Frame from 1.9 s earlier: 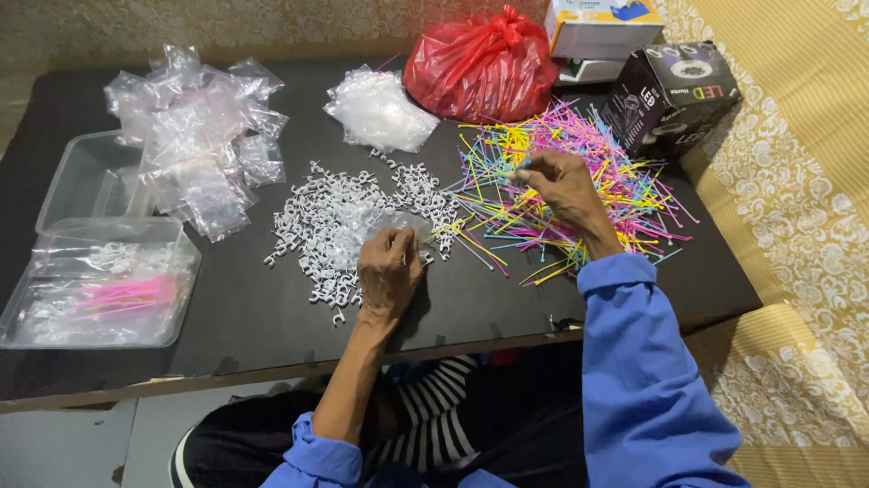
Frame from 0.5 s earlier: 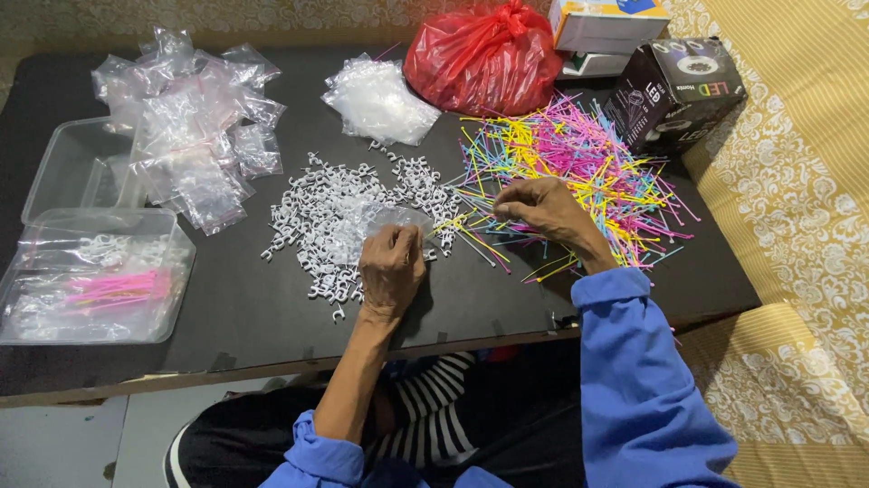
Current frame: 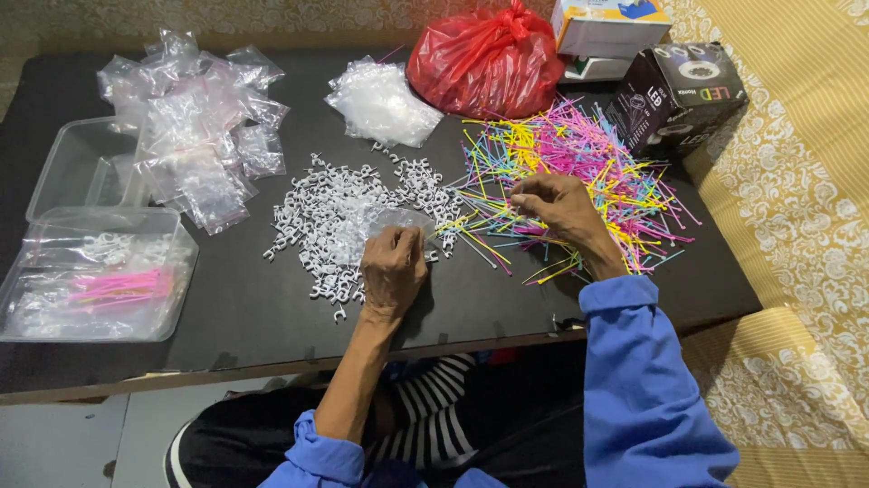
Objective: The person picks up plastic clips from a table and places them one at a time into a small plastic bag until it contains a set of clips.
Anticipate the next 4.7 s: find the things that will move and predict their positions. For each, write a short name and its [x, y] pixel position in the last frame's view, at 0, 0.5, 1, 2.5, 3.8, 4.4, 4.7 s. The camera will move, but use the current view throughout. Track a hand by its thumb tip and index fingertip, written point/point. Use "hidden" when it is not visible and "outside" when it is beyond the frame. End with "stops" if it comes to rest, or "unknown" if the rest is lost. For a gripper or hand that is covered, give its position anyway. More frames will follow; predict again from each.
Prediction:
small clear plastic bag: [401, 224] [402, 225] [401, 223] [411, 211] [412, 211] [426, 208] [428, 204]
thin blue plastic pin: hidden hidden hidden hidden [504, 201] [531, 173] [509, 182]
left hand: [418, 234]/[417, 239] [418, 234]/[416, 239] [417, 232]/[415, 238] [404, 197]/[405, 199] [401, 202]/[402, 202] [416, 198]/[416, 199] [419, 196]/[420, 198]
right hand: [513, 199]/[512, 191] [489, 216]/[486, 207] [495, 222]/[486, 218] [510, 230]/[503, 214] [513, 214]/[517, 202] [531, 174]/[532, 167] [517, 184]/[510, 176]

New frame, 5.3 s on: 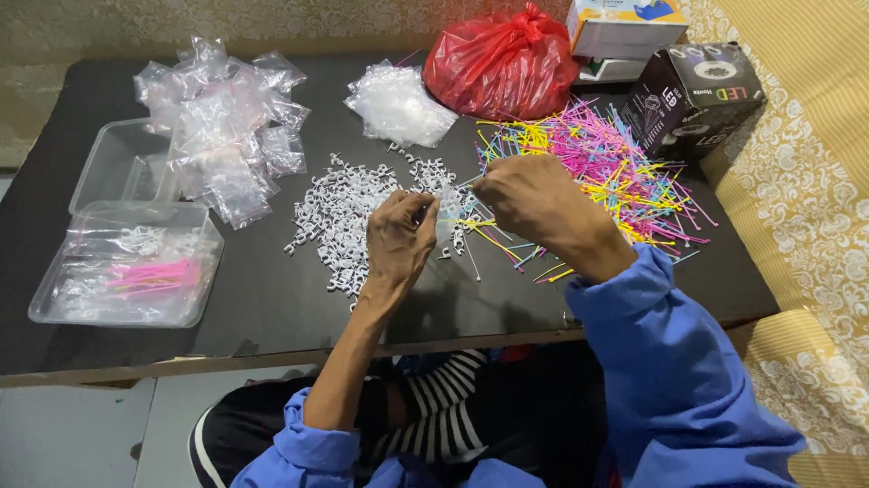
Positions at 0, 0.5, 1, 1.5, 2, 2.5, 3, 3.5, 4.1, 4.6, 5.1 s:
small clear plastic bag: [444, 217] [447, 216] [431, 216] [427, 216] [431, 219] [422, 220] [423, 223] [430, 226] [437, 224] [445, 233] [434, 227]
thin blue plastic pin: [464, 184] [450, 197] hidden hidden hidden hidden hidden hidden hidden hidden hidden
thin blue plastic pin: hidden hidden hidden hidden hidden hidden hidden [550, 208] [547, 201] [481, 199] hidden
left hand: [436, 205]/[438, 208] [436, 202]/[439, 204] [420, 208]/[422, 207] [418, 205]/[419, 203] [420, 208]/[423, 207] [411, 209]/[413, 209] [413, 212]/[414, 211] [418, 213]/[421, 213] [425, 211]/[428, 211] [439, 215]/[442, 216] [425, 215]/[429, 215]
right hand: [500, 193]/[502, 207] [466, 195]/[454, 187] [505, 172]/[508, 161] [536, 185]/[526, 183] [517, 180]/[511, 178] [523, 174]/[518, 174] [554, 194]/[550, 191] [553, 213]/[548, 209] [554, 206]/[546, 200] [522, 214]/[522, 223] [497, 203]/[494, 192]

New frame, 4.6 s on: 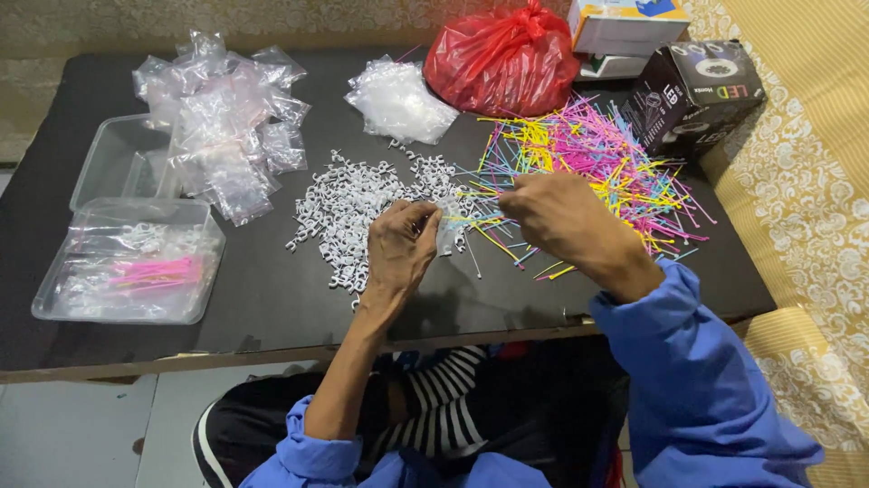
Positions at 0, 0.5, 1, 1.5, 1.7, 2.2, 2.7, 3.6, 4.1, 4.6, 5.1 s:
small clear plastic bag: [445, 230] [434, 225] [429, 223] [425, 221] [428, 223] [426, 220] [424, 222] [433, 221] [440, 216] [448, 220] [438, 218]
thin blue plastic pin: hidden hidden hidden hidden hidden hidden [506, 164] [528, 157] [553, 142] [450, 199] [441, 204]
left hand: [439, 213]/[442, 214] [425, 212]/[429, 213] [418, 212]/[425, 211] [415, 213]/[417, 210] [418, 213]/[421, 211] [416, 208]/[419, 210] [414, 209]/[418, 208] [423, 212]/[426, 212] [433, 204]/[436, 204] [443, 203]/[446, 205] [428, 200]/[431, 203]
right hand: [522, 212]/[522, 221] [497, 200]/[494, 189] [508, 189]/[501, 181] [506, 183]/[505, 180] [498, 188]/[495, 178] [494, 184]/[493, 171] [505, 166]/[503, 158] [525, 164]/[528, 154] [558, 143]/[555, 135] [461, 199]/[454, 206] [460, 199]/[447, 197]

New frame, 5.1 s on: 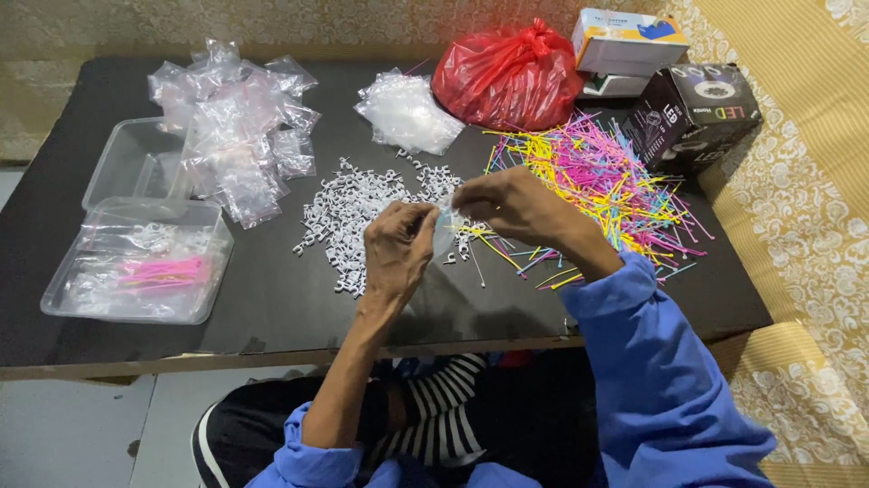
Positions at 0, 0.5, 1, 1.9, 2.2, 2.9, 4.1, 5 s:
thin blue plastic pin: hidden hidden hidden [523, 168] [528, 175] [539, 172] [455, 215] hidden
left hand: [433, 212]/[436, 216] [422, 217]/[424, 216] [426, 217]/[429, 217] [417, 213]/[419, 213] [420, 216]/[423, 217] [416, 217]/[420, 217] [443, 220]/[449, 219] [420, 216]/[423, 214]
right hand: [465, 212]/[452, 211] [515, 201]/[510, 189] [517, 194]/[513, 191] [523, 178]/[524, 178] [529, 175]/[527, 173] [540, 174]/[539, 166] [478, 215]/[470, 218] [523, 177]/[523, 179]

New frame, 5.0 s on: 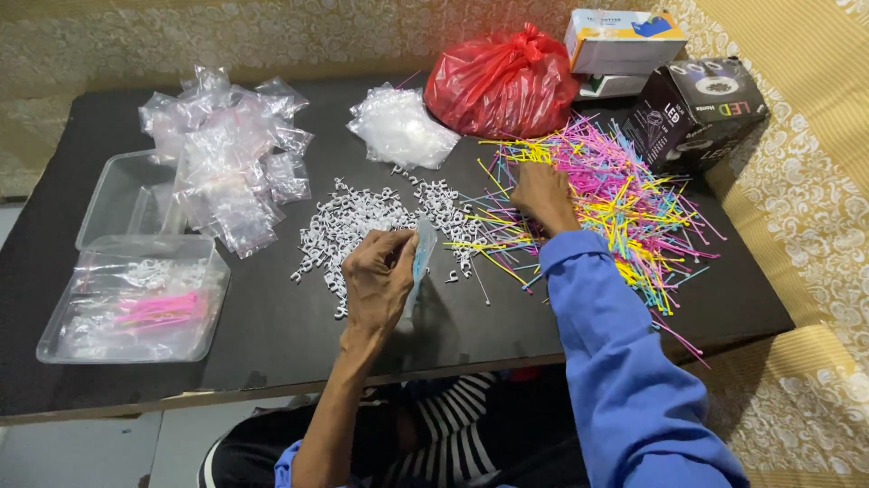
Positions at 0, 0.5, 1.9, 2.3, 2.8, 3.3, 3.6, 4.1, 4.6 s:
small clear plastic bag: [424, 252] [422, 252] [444, 260] [457, 262] [450, 263] [441, 267] stops
thin blue plastic pin: hidden [522, 158] [493, 210] [463, 237] hidden hidden hidden hidden hidden
left hand: [413, 239]/[416, 237] [413, 237]/[416, 237] [438, 244]/[441, 245] [446, 248]/[453, 249] [442, 244]/[448, 246] [434, 246]/[439, 247] [440, 251]/[443, 252] [440, 254]/[443, 256] [434, 256]/[435, 256]
right hand: [520, 186]/[520, 187] [521, 165]/[523, 166] [518, 214]/[508, 204] [486, 231]/[473, 232] [487, 224]/[469, 219] [577, 228]/[573, 221] [569, 192]/[563, 182] [575, 236]/[575, 220] [586, 200]/[581, 189]

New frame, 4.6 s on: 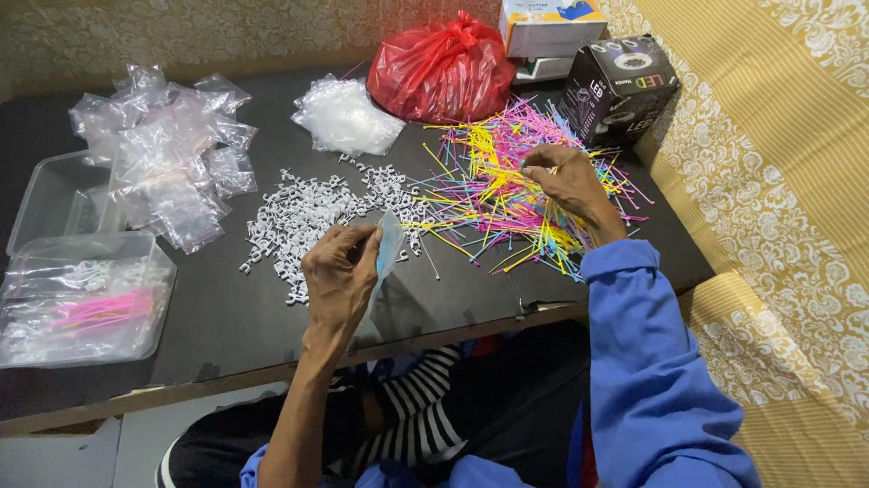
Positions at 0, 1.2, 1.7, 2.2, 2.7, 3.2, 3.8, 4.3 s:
thin blue plastic pin: [521, 171] [500, 177] [508, 181] [408, 206] [379, 227] hidden hidden hidden
thin blue plastic pin: hidden hidden hidden hidden hidden hidden [512, 162] [495, 156]
right hand: [525, 175]/[520, 165] [502, 179]/[500, 174] [511, 185]/[505, 173] [435, 205]/[423, 209] [390, 225]/[379, 222] [513, 191]/[508, 179] [517, 172]/[513, 164] [500, 160]/[493, 154]

